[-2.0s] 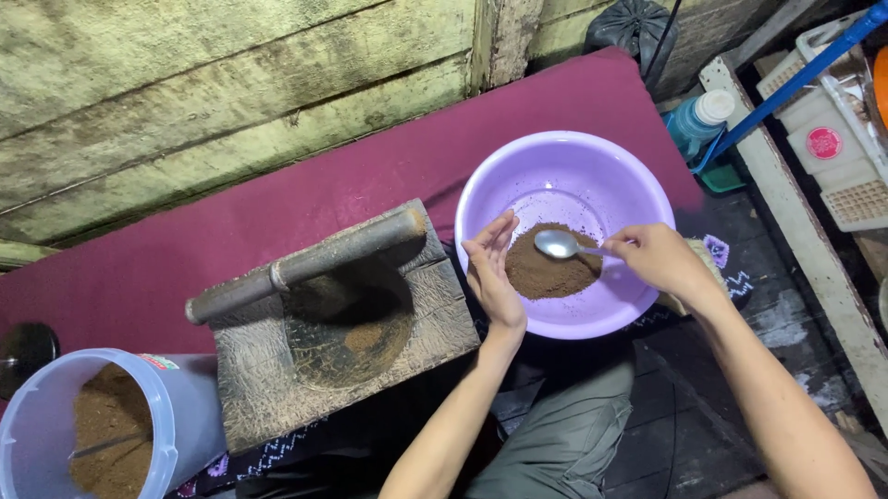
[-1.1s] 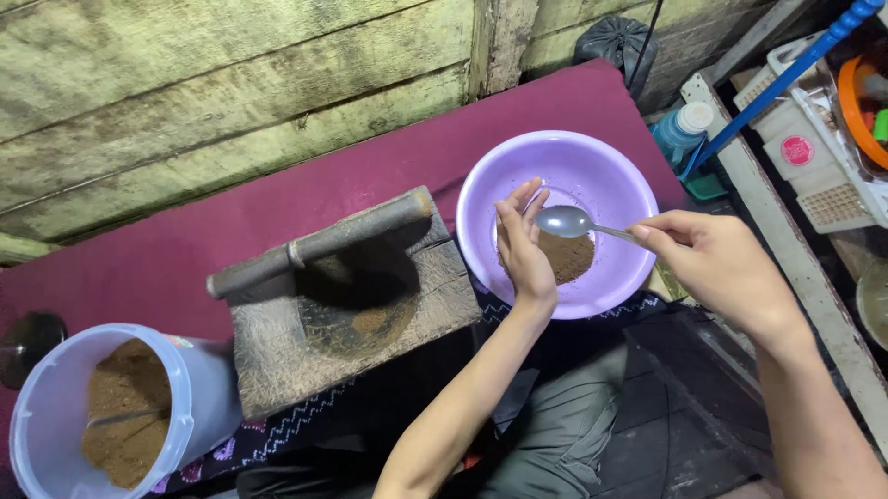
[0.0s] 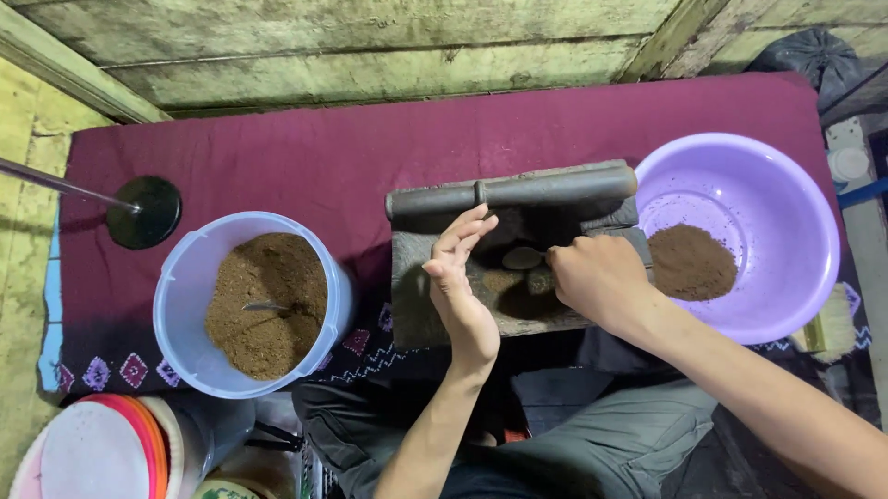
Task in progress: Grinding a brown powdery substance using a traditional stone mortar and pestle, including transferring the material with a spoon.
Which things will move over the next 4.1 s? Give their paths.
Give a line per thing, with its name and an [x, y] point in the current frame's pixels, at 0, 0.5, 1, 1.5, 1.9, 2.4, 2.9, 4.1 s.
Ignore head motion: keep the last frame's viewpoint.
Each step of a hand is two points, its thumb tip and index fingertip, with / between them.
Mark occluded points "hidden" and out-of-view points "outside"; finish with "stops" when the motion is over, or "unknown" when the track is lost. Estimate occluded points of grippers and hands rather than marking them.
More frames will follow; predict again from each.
metal spoon: [531, 258] [525, 287] [529, 299] [537, 306] [570, 286] [637, 284] [825, 291] [789, 256]
left hand: [422, 264]/[484, 225] [418, 269]/[479, 219] [403, 287]/[465, 230] [389, 313]/[449, 251] [418, 298]/[482, 240] [476, 267]/[557, 201] [713, 242]/[750, 189] [717, 229]/[710, 190]
right hand: [568, 266]/[569, 265] [554, 295]/[560, 306] [567, 308]/[558, 316] [588, 292]/[576, 309] [638, 280]/[624, 286] [731, 275]/[711, 286] outside [832, 285]/[826, 275]

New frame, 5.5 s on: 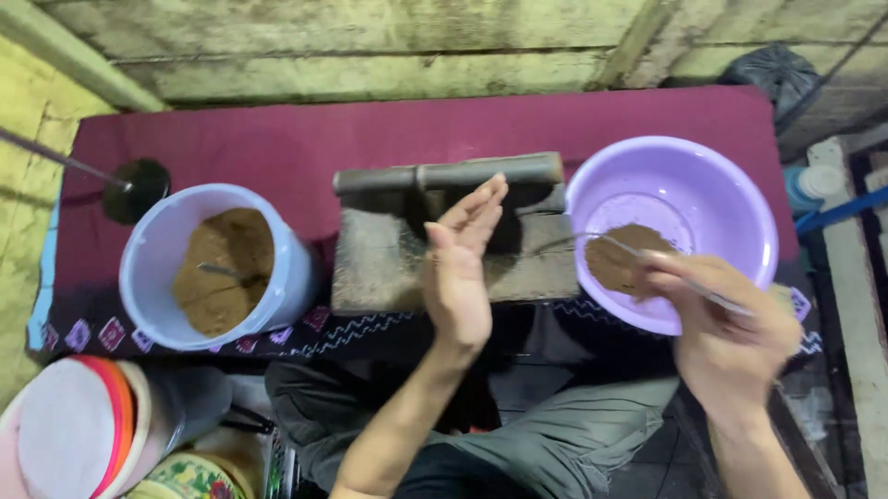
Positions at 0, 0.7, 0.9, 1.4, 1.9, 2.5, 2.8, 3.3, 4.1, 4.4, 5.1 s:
metal spoon: [617, 245] [441, 234] [428, 245] [459, 247] [472, 235] [459, 264] [459, 240] [467, 253] [474, 253] [480, 265] [460, 267]
left hand: [428, 231]/[490, 192] [310, 228]/[401, 205] [311, 225]/[400, 206] [311, 228]/[401, 207] [314, 226]/[400, 210] [312, 229]/[402, 213] [313, 229]/[399, 208] [312, 231]/[397, 209] [315, 230]/[398, 211] [313, 226]/[397, 210] [304, 232]/[393, 210]
right hand: [655, 283]/[660, 257] [460, 225]/[453, 226] [457, 244]/[442, 246] [487, 248]/[482, 243] [493, 250]/[488, 242] [488, 273]/[482, 261] [483, 239]/[477, 230] [488, 263]/[490, 263] [507, 254]/[508, 258] [499, 255]/[503, 252] [482, 278]/[491, 290]

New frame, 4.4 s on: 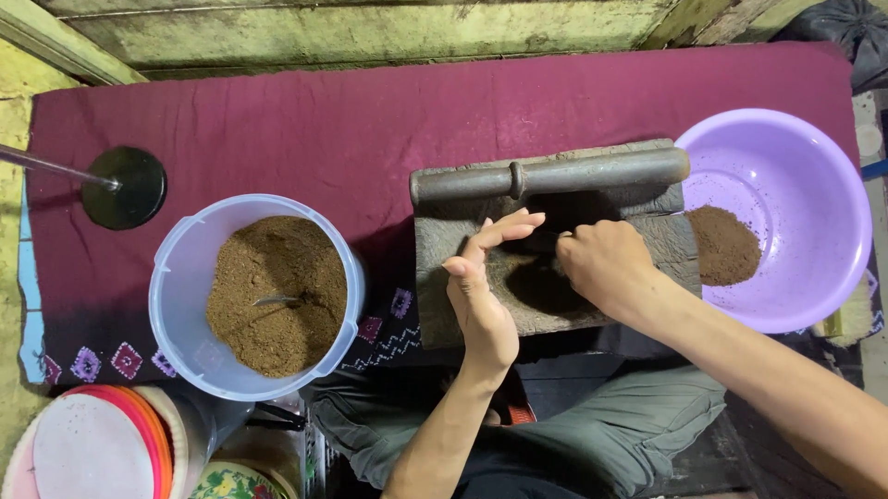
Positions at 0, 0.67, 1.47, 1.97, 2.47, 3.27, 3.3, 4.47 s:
metal spoon: [555, 262] [539, 267] [535, 287] [574, 278] [692, 300] [816, 252] [806, 247] [769, 250]
left hand: [442, 256]/[536, 228] [431, 264]/[530, 228] [412, 285]/[511, 236] [430, 282]/[513, 237] [547, 254]/[653, 194] [754, 196]/[786, 173] [751, 195]/[782, 173] [739, 202]/[773, 190]
right hand: [580, 252]/[581, 247] [568, 281]/[576, 292] [563, 298]/[561, 311] [609, 298]/[597, 303] [749, 330]/[716, 324] [844, 280]/[823, 269] [833, 276]/[816, 265] [801, 278]/[795, 278]

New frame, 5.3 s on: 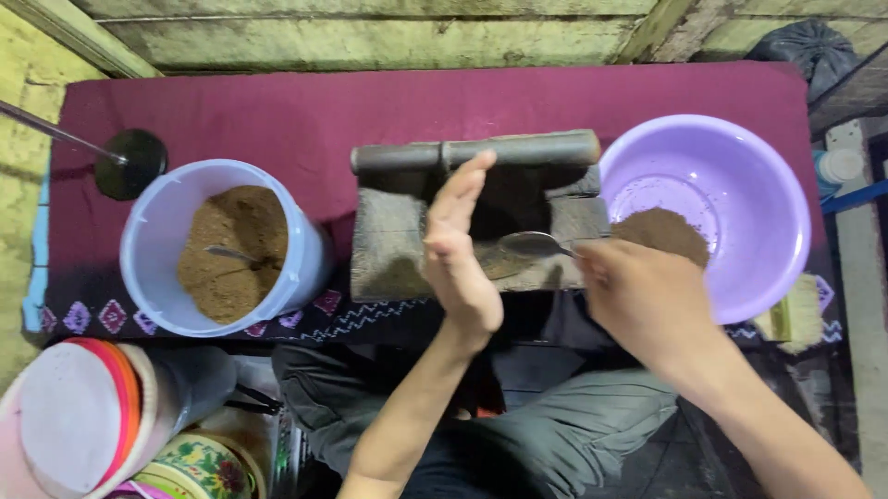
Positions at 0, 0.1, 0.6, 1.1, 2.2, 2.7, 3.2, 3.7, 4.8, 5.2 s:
metal spoon: [551, 247] [511, 239] [478, 232] [482, 234] [463, 251] [486, 232] [477, 251] [474, 237] [462, 224] [450, 220]
left hand: [430, 243]/[485, 166] [384, 233]/[438, 169] [341, 216]/[410, 170] [340, 203]/[405, 159] [333, 211]/[402, 162] [328, 216]/[397, 166] stops
right hand: [593, 267]/[576, 259] [552, 252]/[539, 246] [505, 218]/[512, 233] [510, 228]/[518, 243] [487, 246]/[489, 255] [511, 234]/[520, 237] [506, 257]/[515, 262] [508, 243]/[513, 251] [480, 239]/[478, 238] [468, 226]/[464, 223]

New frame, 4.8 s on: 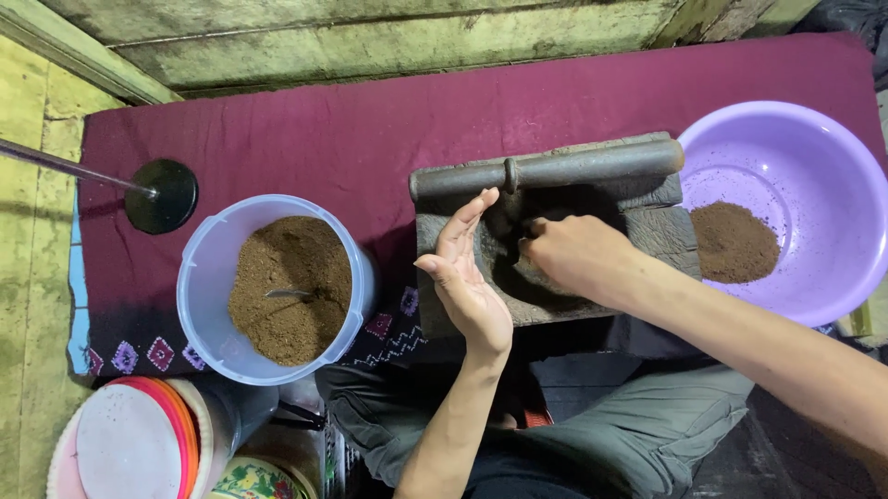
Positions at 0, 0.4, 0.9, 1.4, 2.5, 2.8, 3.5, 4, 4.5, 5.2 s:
metal spoon: [527, 238] [516, 236] [514, 226] [537, 236] [545, 236] [541, 258] [545, 287] [670, 274] outside [782, 232]
left hand: [416, 259]/[484, 197] [415, 262]/[481, 197] [415, 263]/[482, 199] [417, 262]/[486, 199] [414, 261]/[483, 201] [409, 267]/[480, 200] [410, 271]/[481, 204] [539, 270]/[629, 201] [852, 192]/outside [744, 186]/[770, 161]
right hand: [550, 255]/[545, 253] [538, 243]/[530, 238] [546, 229]/[536, 225] [579, 235]/[555, 219] [577, 233]/[583, 242] [568, 257]/[579, 271] [584, 281]/[566, 294] [740, 291]/[708, 279] outside [828, 260]/[806, 235]

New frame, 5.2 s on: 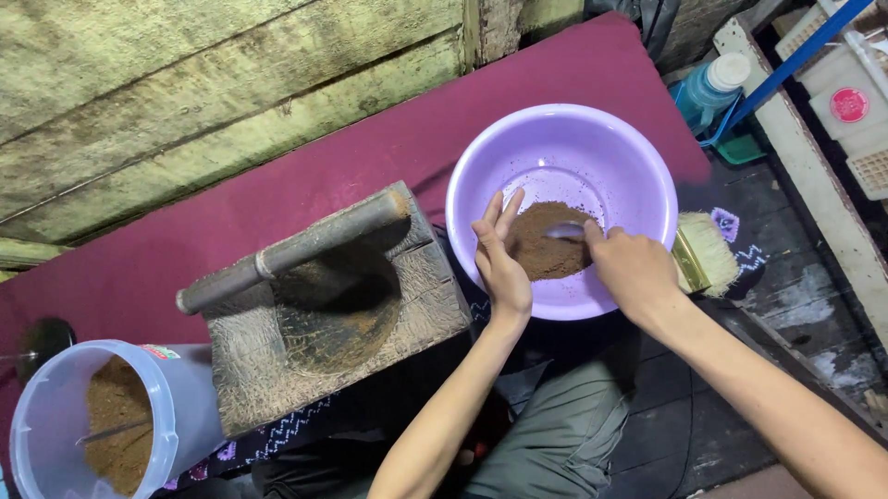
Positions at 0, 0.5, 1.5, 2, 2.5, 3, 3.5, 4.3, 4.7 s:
metal spoon: [573, 231] [561, 249] [549, 253] [367, 310] [372, 302] [368, 318] [337, 313] [360, 307] [387, 311]
left hand: [469, 220]/[506, 185] [465, 225]/[501, 187] [448, 263]/[471, 201] [170, 389]/[240, 345] [138, 395]/[230, 343] [132, 392]/[220, 332] [134, 395]/[224, 335] [143, 392]/[231, 337] [145, 388]/[234, 334]
right hand: [612, 248]/[596, 228] [598, 266]/[584, 256] [605, 311]/[587, 253] [404, 316]/[399, 312] [390, 299]/[407, 298] [390, 323]/[407, 328] [376, 318]/[361, 306] [390, 292]/[368, 278] [419, 315]/[429, 311]

